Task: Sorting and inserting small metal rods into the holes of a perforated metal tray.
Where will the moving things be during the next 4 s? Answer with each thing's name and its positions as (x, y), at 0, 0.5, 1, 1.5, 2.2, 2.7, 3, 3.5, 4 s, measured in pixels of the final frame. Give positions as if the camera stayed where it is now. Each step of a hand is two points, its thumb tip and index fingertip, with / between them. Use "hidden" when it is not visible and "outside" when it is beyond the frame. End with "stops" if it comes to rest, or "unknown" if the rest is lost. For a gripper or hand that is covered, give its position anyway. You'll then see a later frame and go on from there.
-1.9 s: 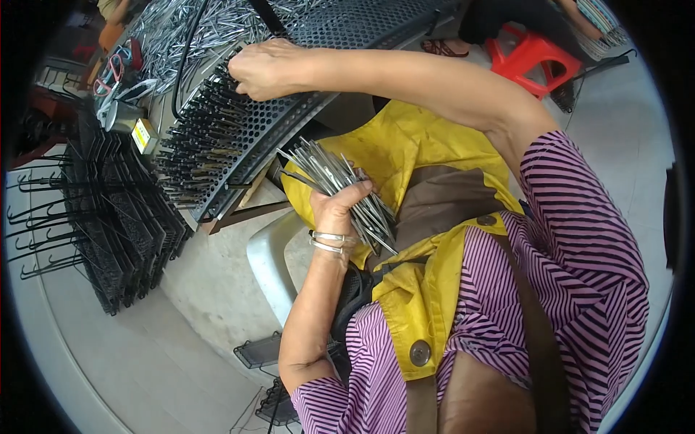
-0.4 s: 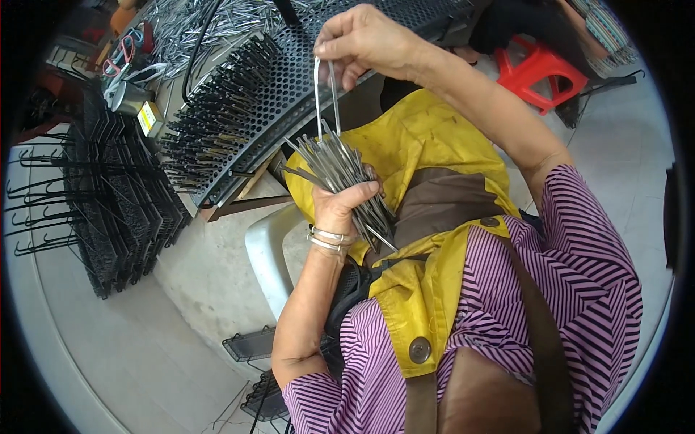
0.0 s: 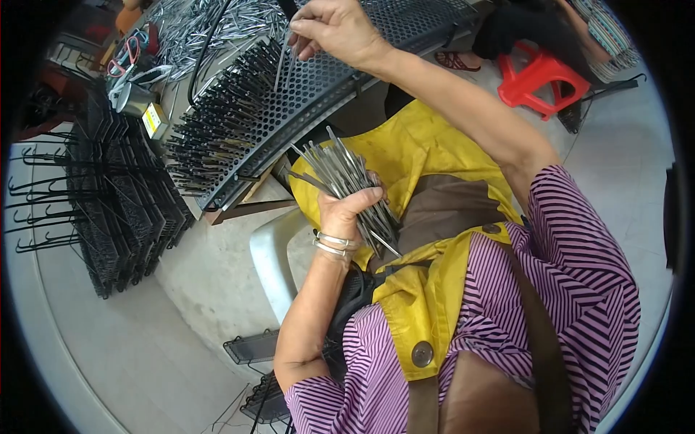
pair of thin metal rods: (286, 62) (268, 68) hidden hidden hidden hidden hidden hidden hidden
thin metal rod: hidden hidden hidden hidden (275, 74) (263, 86) hidden hidden hidden
thin metal rod: hidden hidden hidden hidden hidden hidden hidden (308, 131) (272, 79)
left hand: (379, 193)/(360, 162) (379, 193)/(366, 166) (379, 193)/(364, 163) (378, 192)/(362, 164) (381, 191)/(366, 165) (383, 189)/(374, 171) (382, 191)/(365, 163) (383, 191)/(367, 164) (384, 189)/(373, 171)
right hand: (292, 23)/(289, 33) (260, 39)/(263, 44) (254, 78)/(268, 76) (300, 110)/(308, 99) (266, 46)/(268, 46) (247, 72)/(251, 67) (265, 102)/(274, 94) (288, 96)/(290, 100) (255, 54)/(262, 51)

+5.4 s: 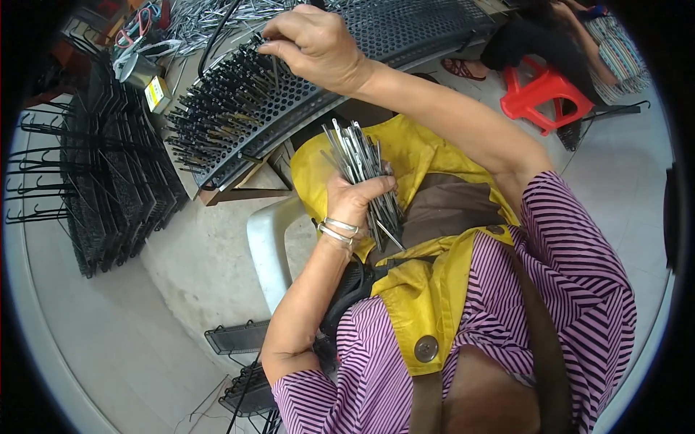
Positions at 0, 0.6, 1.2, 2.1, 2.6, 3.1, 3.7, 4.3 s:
small bunch of metal rods: hidden hidden hidden (320, 58) (302, 54) (302, 55) (285, 70) (283, 78)
right hand: (262, 50)/(272, 39) (267, 75)/(268, 75) (325, 135)/(333, 136) (332, 14)/(332, 28) (302, 17)/(308, 27) (299, 19)/(298, 24) (269, 47)/(272, 45) (271, 67)/(275, 62)

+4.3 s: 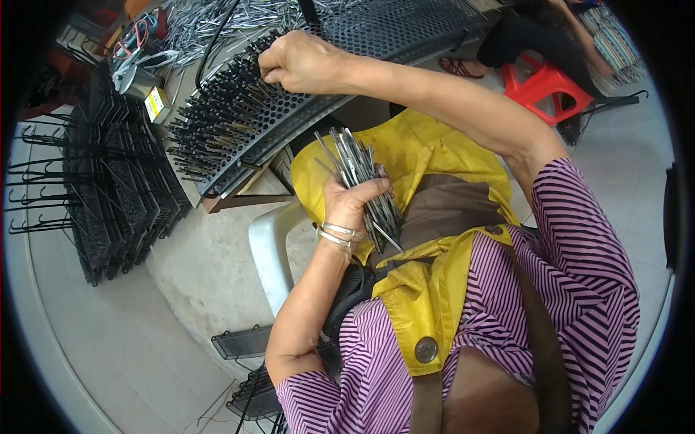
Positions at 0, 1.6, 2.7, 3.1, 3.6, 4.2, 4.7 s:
bundle of thin metal rods: hidden (362, 180) (359, 185) (362, 186) (331, 188) (312, 207) (311, 206)
thin metal rod: hidden hidden hidden hidden (368, 177) (272, 95) (261, 95)
thin metal rod: hidden (386, 237) (389, 243) (388, 246) (377, 239) (365, 244) (367, 236)
right hand: (265, 76)/(268, 72) (278, 62)/(288, 59) (372, 140)/(366, 140) (387, 181)/(379, 174) (362, 153)/(364, 155) (270, 69)/(275, 62) (243, 75)/(253, 68)

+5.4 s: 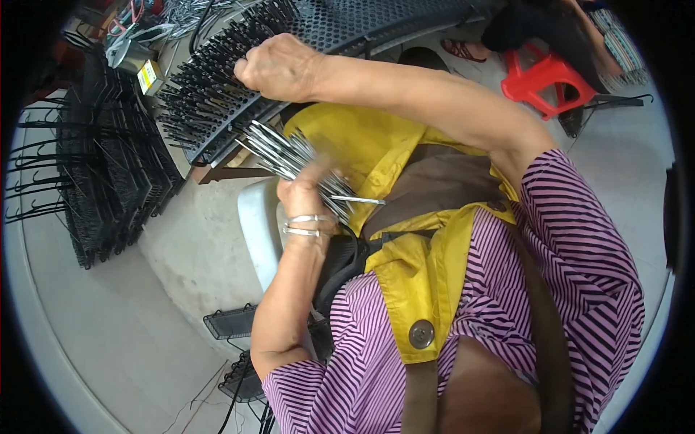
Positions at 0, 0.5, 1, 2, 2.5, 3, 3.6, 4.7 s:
thin metal rod: (356, 200) (354, 165) (351, 121) (250, 65) hidden hidden hidden hidden
left hand: (325, 158)/(318, 154) (310, 154)/(311, 151) (324, 160)/(318, 158) (330, 165)/(319, 163) (329, 161)/(321, 158) (325, 161)/(318, 156) (335, 161)/(328, 154) (336, 163)/(329, 156)
right hand: (259, 71)/(257, 69) (334, 195)/(325, 180) (358, 131)/(326, 88) (252, 57)/(255, 34) (239, 69)/(244, 64) (250, 81)/(249, 77) (312, 95)/(316, 100) (270, 84)/(280, 70)

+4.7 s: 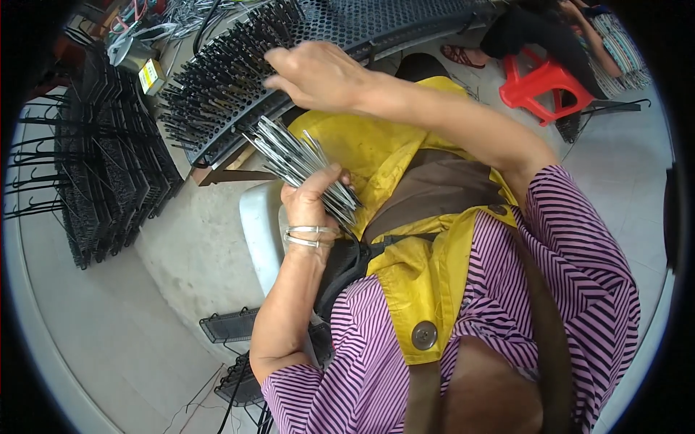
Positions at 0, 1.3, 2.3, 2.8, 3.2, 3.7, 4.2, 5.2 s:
thin metal rod: hidden hidden (319, 120) (272, 58) (264, 69) hidden hidden hidden
left hand: (336, 167)/(329, 160) (345, 169)/(339, 165) (352, 171)/(344, 160) (350, 173)/(341, 164) (351, 171)/(342, 161) stops
right hand: (273, 87)/(282, 73) (235, 48)/(250, 42) (305, 88)/(306, 94) (270, 29)/(270, 28) (266, 56)/(265, 56) (290, 111)/(287, 105) (305, 37)/(307, 36) (276, 73)/(276, 59)

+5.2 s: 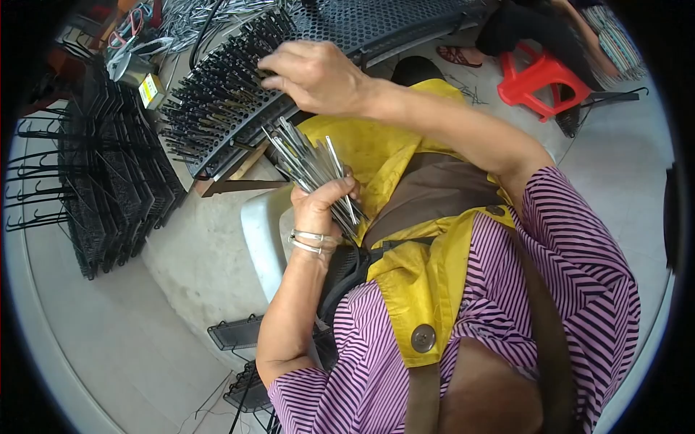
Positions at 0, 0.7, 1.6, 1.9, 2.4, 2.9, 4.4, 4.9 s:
thin metal rod: hidden hidden hidden hidden (282, 62) (267, 79) hidden hidden
thin metal rod: hidden hidden hidden hidden hidden hidden (280, 57) (272, 70)
right hand: (270, 86)/(269, 72) (307, 39)/(310, 44) (272, 80)/(283, 65) (306, 132)/(309, 128) (286, 28)/(287, 30) (250, 66)/(255, 62) (276, 32)/(282, 23) (270, 53)/(268, 53)

